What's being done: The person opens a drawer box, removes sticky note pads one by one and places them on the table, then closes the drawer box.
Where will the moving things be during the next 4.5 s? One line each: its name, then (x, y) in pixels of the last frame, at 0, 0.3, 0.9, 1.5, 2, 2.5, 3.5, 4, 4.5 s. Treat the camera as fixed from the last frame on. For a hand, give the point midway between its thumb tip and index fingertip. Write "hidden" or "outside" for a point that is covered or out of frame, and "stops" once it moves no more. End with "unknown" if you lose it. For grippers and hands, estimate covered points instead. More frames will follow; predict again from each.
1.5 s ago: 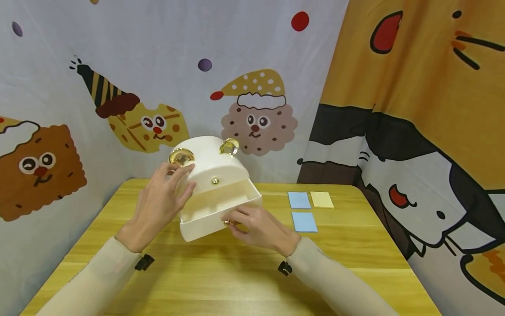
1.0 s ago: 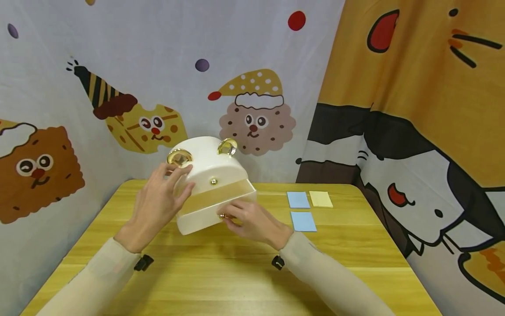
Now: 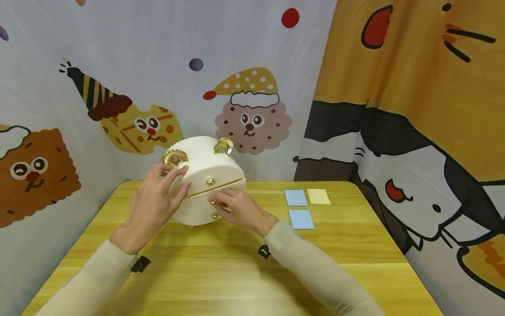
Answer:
right hand: (213, 205) (213, 203) (218, 206) (217, 218) (214, 222) (213, 223) (214, 224) (217, 232) (219, 236)

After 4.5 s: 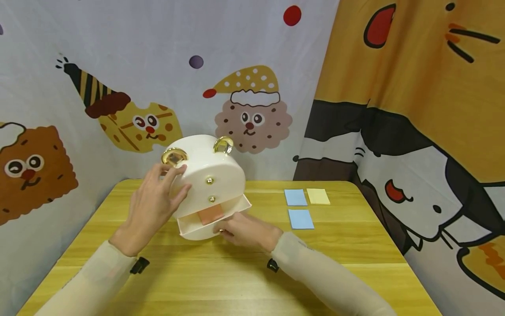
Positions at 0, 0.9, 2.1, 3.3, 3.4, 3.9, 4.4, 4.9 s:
white curved drawer with gold knob: (213, 222) (216, 227) (219, 233) stops
right hand: (219, 236) (225, 243) (229, 256) (229, 264) (229, 264) (230, 264) (232, 258) (231, 242)

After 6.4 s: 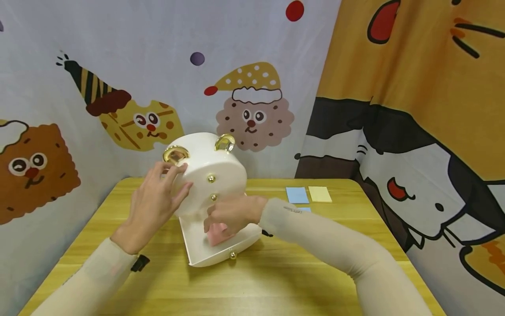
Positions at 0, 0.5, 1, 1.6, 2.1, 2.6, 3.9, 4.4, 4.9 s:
pink sticky note pad: (219, 232) (218, 232) (218, 233) (219, 233) (219, 234) (218, 234) (221, 229) (226, 225) (231, 222)
right hand: (216, 235) (213, 235) (215, 238) (213, 238) (216, 236) (216, 236) (217, 233) (222, 228) (226, 225)

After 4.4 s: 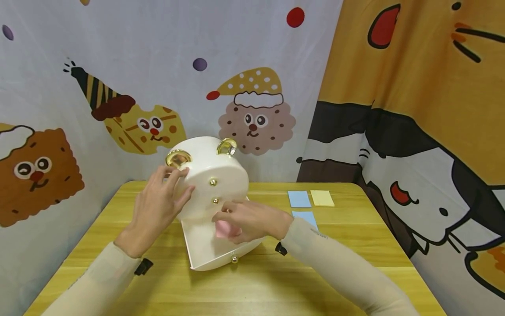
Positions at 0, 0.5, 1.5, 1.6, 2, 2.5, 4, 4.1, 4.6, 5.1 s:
pink sticky note pad: (227, 228) (232, 226) (241, 221) (243, 220) (249, 218) (257, 215) (289, 208) (291, 208) (301, 205) (312, 205)
right hand: (223, 232) (228, 229) (237, 222) (238, 221) (244, 219) (252, 216) (285, 208) (287, 208) (296, 205) (308, 204)

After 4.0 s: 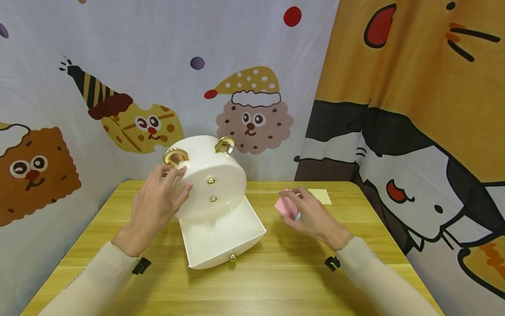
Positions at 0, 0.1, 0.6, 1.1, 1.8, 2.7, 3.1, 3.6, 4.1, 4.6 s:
pink sticky note pad: (286, 206) (289, 206) (298, 204) (309, 203) (319, 204) (322, 207) (323, 210) stops
right hand: (283, 207) (285, 206) (294, 203) (306, 202) (317, 204) (320, 208) (322, 210) (322, 212) stops

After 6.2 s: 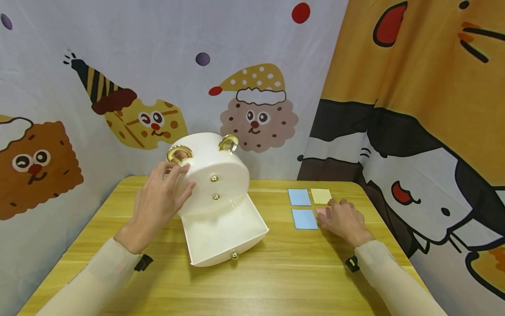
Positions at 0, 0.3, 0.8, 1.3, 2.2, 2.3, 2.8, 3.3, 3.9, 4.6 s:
right hand: (326, 210) (326, 206) (318, 206) (299, 215) (269, 239) (265, 242) (244, 259) (234, 265) (234, 267) (231, 258)

